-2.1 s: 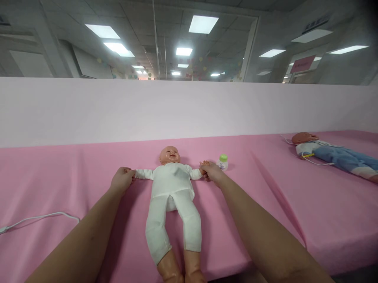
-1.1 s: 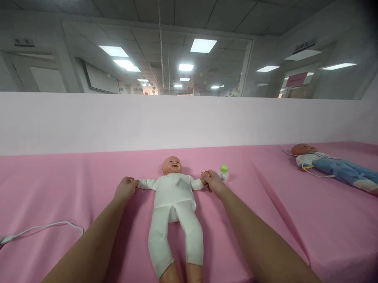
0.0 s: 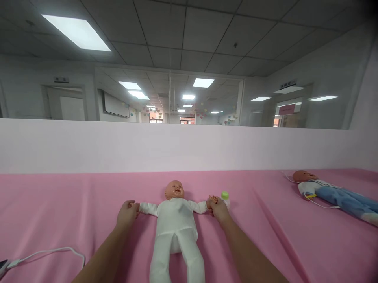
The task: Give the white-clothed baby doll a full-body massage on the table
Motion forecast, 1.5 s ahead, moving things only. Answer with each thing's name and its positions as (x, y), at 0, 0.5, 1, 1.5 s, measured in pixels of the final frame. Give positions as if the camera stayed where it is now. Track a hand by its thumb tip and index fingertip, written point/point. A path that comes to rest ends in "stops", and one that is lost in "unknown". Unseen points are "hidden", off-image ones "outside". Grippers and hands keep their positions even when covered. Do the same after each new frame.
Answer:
right hand: (207, 198)/(210, 200) (209, 197)/(211, 200) (208, 195)/(208, 193) (189, 210)/(187, 205)

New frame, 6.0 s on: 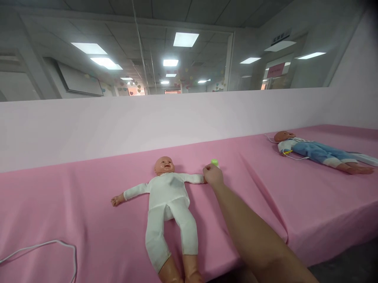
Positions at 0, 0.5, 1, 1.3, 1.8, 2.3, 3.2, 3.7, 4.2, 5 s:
right hand: (206, 170)/(205, 170) (182, 167)/(181, 164) unknown

